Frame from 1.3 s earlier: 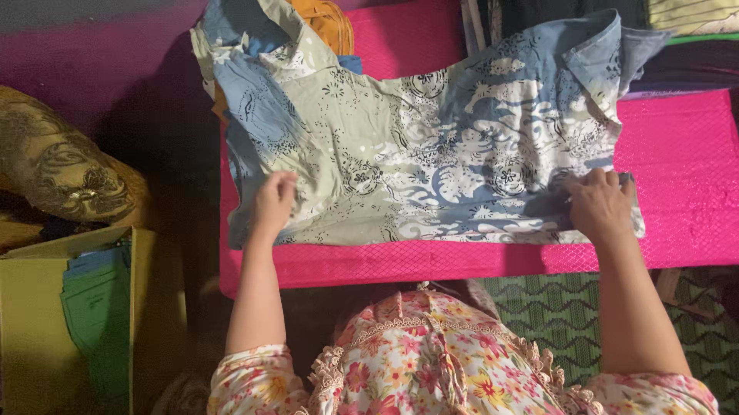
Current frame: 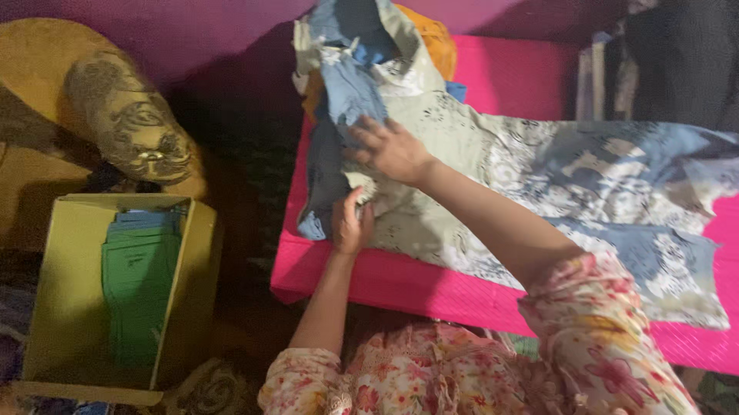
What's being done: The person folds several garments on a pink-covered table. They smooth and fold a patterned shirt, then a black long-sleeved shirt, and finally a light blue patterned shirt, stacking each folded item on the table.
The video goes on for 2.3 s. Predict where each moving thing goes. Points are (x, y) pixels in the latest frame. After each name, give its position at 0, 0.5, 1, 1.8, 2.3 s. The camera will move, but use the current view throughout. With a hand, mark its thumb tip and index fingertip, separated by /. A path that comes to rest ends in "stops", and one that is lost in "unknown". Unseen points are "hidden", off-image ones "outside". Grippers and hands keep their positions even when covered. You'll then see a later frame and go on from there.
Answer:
blue and pale green patterned shirt: (491, 190) (485, 196) (495, 190) (505, 191) (507, 187)
left hand: (370, 205)/(359, 186) (366, 204)/(351, 187) (364, 208)/(366, 203) (352, 208)/(356, 208) (348, 209)/(355, 207)
right hand: (374, 164)/(354, 156) (410, 114)/(402, 113) (566, 231)/(575, 216) (611, 254)/(609, 254) (608, 269)/(603, 256)

